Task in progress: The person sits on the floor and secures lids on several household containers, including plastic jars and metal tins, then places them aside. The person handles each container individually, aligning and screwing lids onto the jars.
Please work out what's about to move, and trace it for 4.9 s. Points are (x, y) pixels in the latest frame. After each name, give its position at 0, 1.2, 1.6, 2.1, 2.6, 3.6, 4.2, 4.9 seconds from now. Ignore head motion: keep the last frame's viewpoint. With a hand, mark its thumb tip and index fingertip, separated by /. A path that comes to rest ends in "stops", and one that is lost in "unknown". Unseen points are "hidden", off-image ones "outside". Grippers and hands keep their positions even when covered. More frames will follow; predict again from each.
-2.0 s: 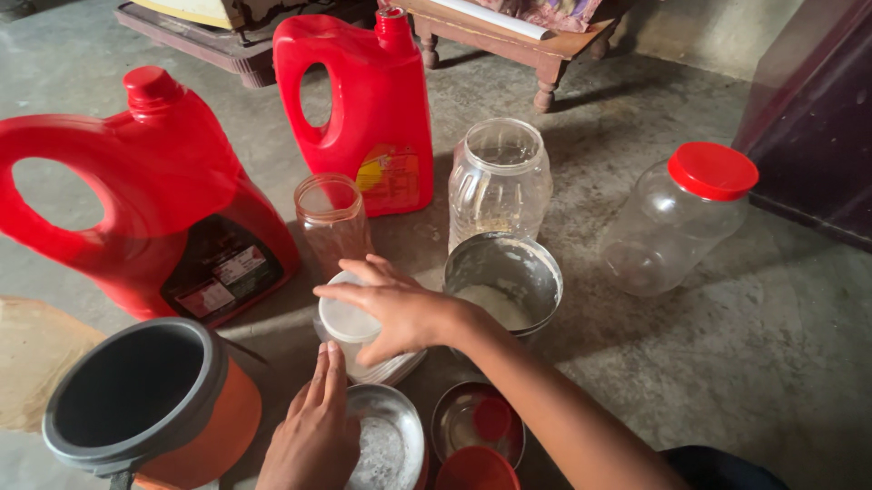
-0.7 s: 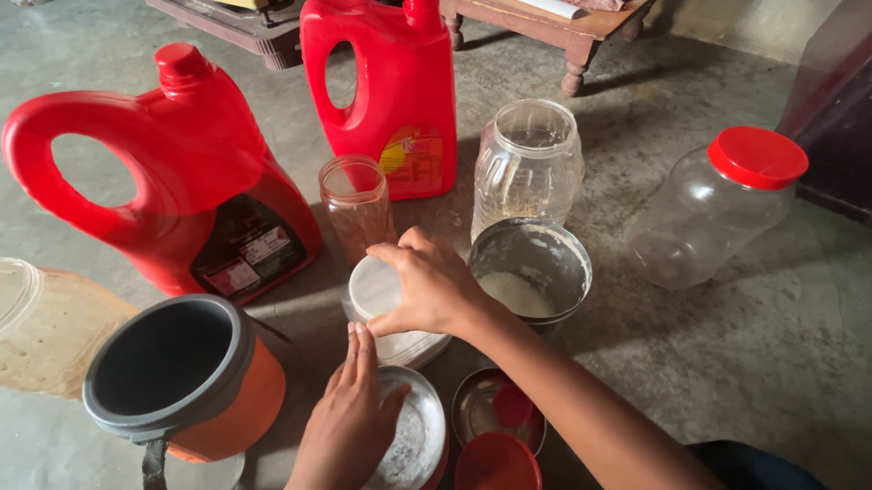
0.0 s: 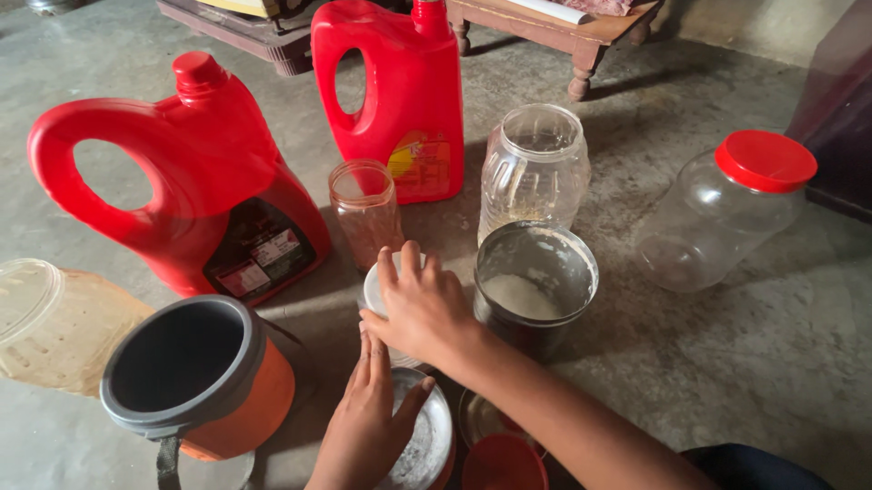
translucent white jar lid: (394, 286) (388, 306) (393, 300) (383, 301) stops
left hand: (428, 383)/(367, 323) (424, 366)/(356, 296) (425, 368)/(356, 297) (431, 362)/(360, 298) (424, 366)/(352, 295) (423, 441)/(369, 344) stops
right hand: (365, 317)/(389, 247) (383, 344)/(360, 308) (379, 365)/(369, 258) (405, 345)/(346, 302) (417, 358)/(354, 290) (413, 353)/(364, 264) (387, 368)/(361, 255) (403, 365)/(355, 280)

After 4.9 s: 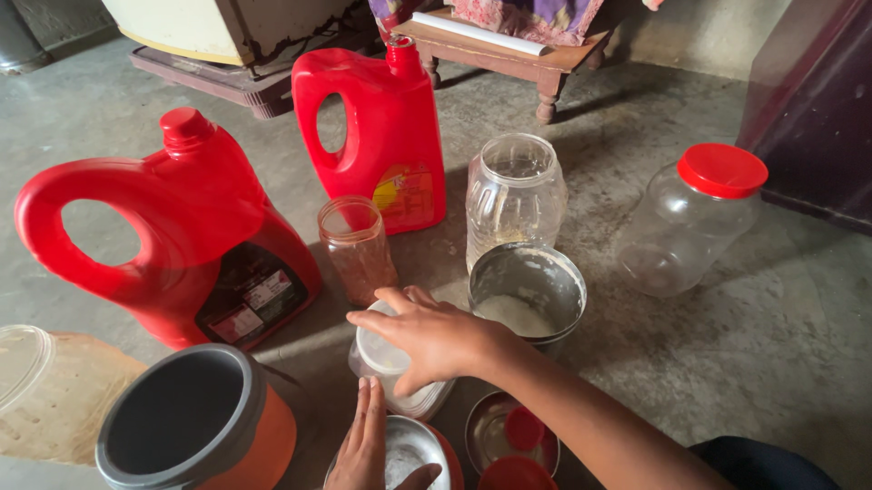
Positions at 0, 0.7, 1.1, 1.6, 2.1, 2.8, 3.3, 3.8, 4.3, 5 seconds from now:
clear square jar of white powder: (403, 374) (403, 374) (403, 374) (403, 374) (403, 374) (403, 374) (403, 374) (413, 372) (420, 384) (401, 377)
left hand: (430, 472)/(369, 378) (437, 476)/(369, 380) (438, 480)/(370, 385) (438, 476)/(371, 380) (434, 476)/(372, 381) (430, 472)/(373, 380) (402, 450)/(372, 371) (354, 374)/(356, 348) (381, 411)/(371, 362) (381, 404)/(364, 360)
right hand: (408, 396)/(354, 315) (396, 388)/(357, 319) (405, 390)/(330, 321) (405, 384)/(345, 315) (398, 391)/(338, 292) (406, 387)/(390, 285) (397, 381)/(403, 304) (411, 371)/(370, 320) (383, 390)/(385, 303) (404, 382)/(355, 322)

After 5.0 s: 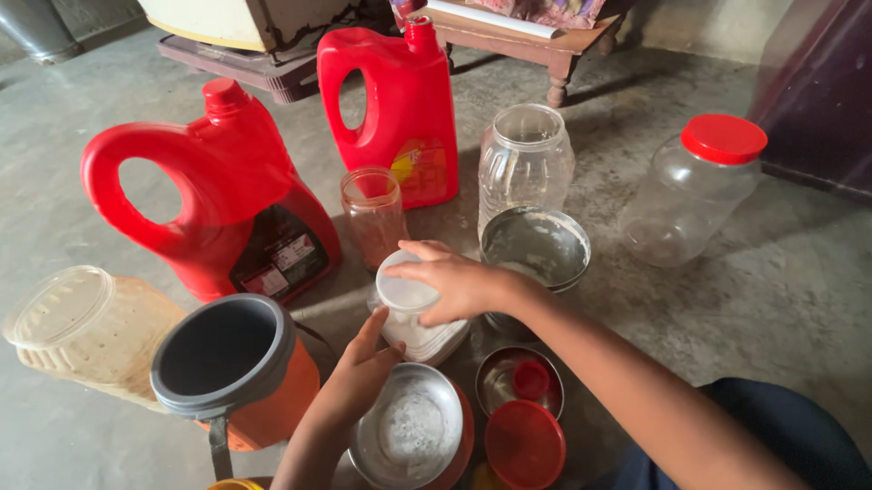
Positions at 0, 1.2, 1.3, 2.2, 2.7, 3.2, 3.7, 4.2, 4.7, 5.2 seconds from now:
clear square jar of white powder: (420, 320) (421, 320) (419, 320) (438, 311) (425, 320) (423, 310) (424, 319) (425, 328) stops
left hand: (401, 345)/(385, 310) (412, 358)/(380, 314) (426, 365)/(373, 296) (437, 328)/(394, 272) (445, 335)/(392, 260) (431, 308)/(398, 267) (439, 322)/(398, 263) (420, 441)/(381, 348) (427, 367)/(368, 311) (440, 367)/(377, 307)
right hand: (422, 324)/(378, 269) (428, 322)/(380, 281) (429, 322)/(379, 279) (386, 283)/(404, 262) (405, 324)/(379, 286) (387, 297)/(389, 269) (389, 288)/(398, 267) (421, 351)/(392, 266) (413, 327)/(388, 270) (384, 320)/(385, 295)

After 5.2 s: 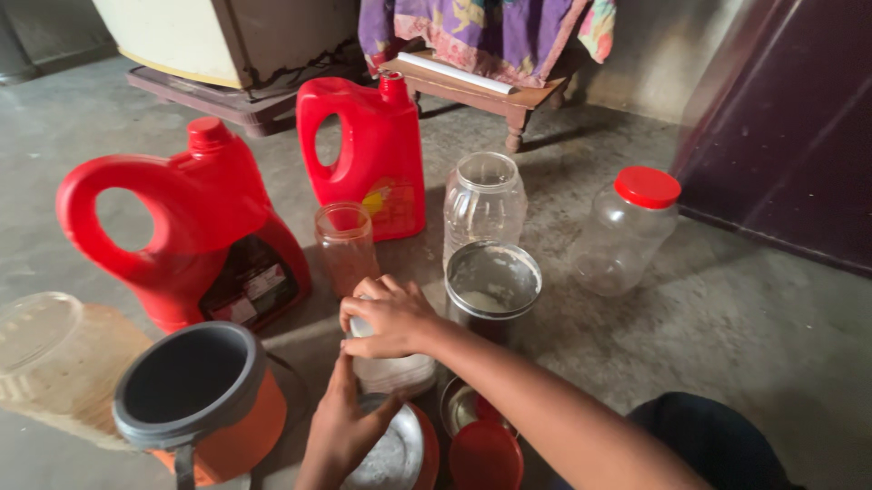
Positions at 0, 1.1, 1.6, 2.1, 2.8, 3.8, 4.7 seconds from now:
clear square jar of white powder: (392, 357) (394, 360) (405, 352) (407, 347) (413, 349) (403, 352) (400, 359)
translucent white jar lid: (375, 317) (375, 322) (381, 317) (388, 313) hidden (393, 324) (392, 327)
left hand: (403, 395)/(342, 339) (402, 405)/(343, 339) (404, 406)/(351, 333) (408, 410)/(354, 338) (413, 393)/(360, 332) (394, 390)/(348, 331) (372, 407)/(352, 338)
right hand: (349, 351)/(350, 326) (355, 351)/(346, 322) (351, 317)/(370, 300) (354, 332)/(362, 305) (358, 324)/(369, 309) (374, 365)/(399, 293) (395, 398)/(420, 291)

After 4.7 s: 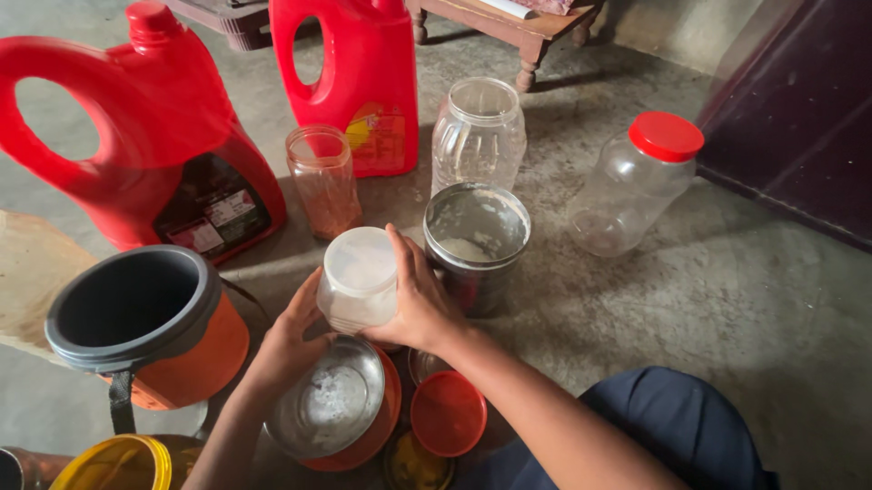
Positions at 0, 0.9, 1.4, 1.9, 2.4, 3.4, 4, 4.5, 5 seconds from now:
clear square jar of white powder: (368, 295) (328, 269) (324, 382) (495, 346) (604, 276) (686, 246) (622, 263) (664, 249) (698, 227)
translucent white jar lid: (361, 261) (324, 218) (326, 278) (516, 237) (652, 175) (716, 205) (639, 225) (682, 211) (723, 187)
left hand: (335, 342)/(320, 269) (312, 324)/(273, 211) (326, 436)/(271, 256) (541, 445)/(489, 221) (643, 331)/(650, 154) (703, 269)/(757, 191) (611, 286)/(619, 203) (673, 272)/(688, 198) (705, 228)/(731, 166)
right hand: (358, 335)/(393, 224) (317, 314)/(360, 203) (349, 459)/(361, 266) (577, 436)/(577, 232) (684, 329)/(752, 155) (724, 280)/(767, 196) (641, 285)/(677, 207) (715, 273)/(716, 203) (726, 223)/(753, 176)

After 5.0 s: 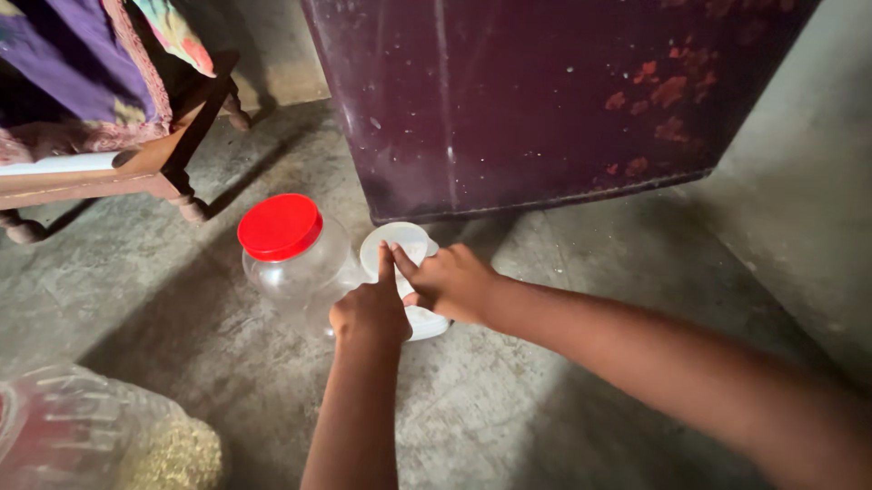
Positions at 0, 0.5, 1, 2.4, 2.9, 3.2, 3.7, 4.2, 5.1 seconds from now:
clear square jar of white powder: (410, 294) (409, 273) (389, 274) (390, 297) stops
translucent white jar lid: (395, 252) (392, 234) (379, 234) (377, 254) stops
left hand: (398, 314)/(377, 240) (398, 296)/(364, 228) (323, 416)/(337, 341) unknown
right hand: (405, 305)/(395, 244) (403, 278)/(384, 224) (309, 277)/(325, 270) outside outside outside outside outside outside

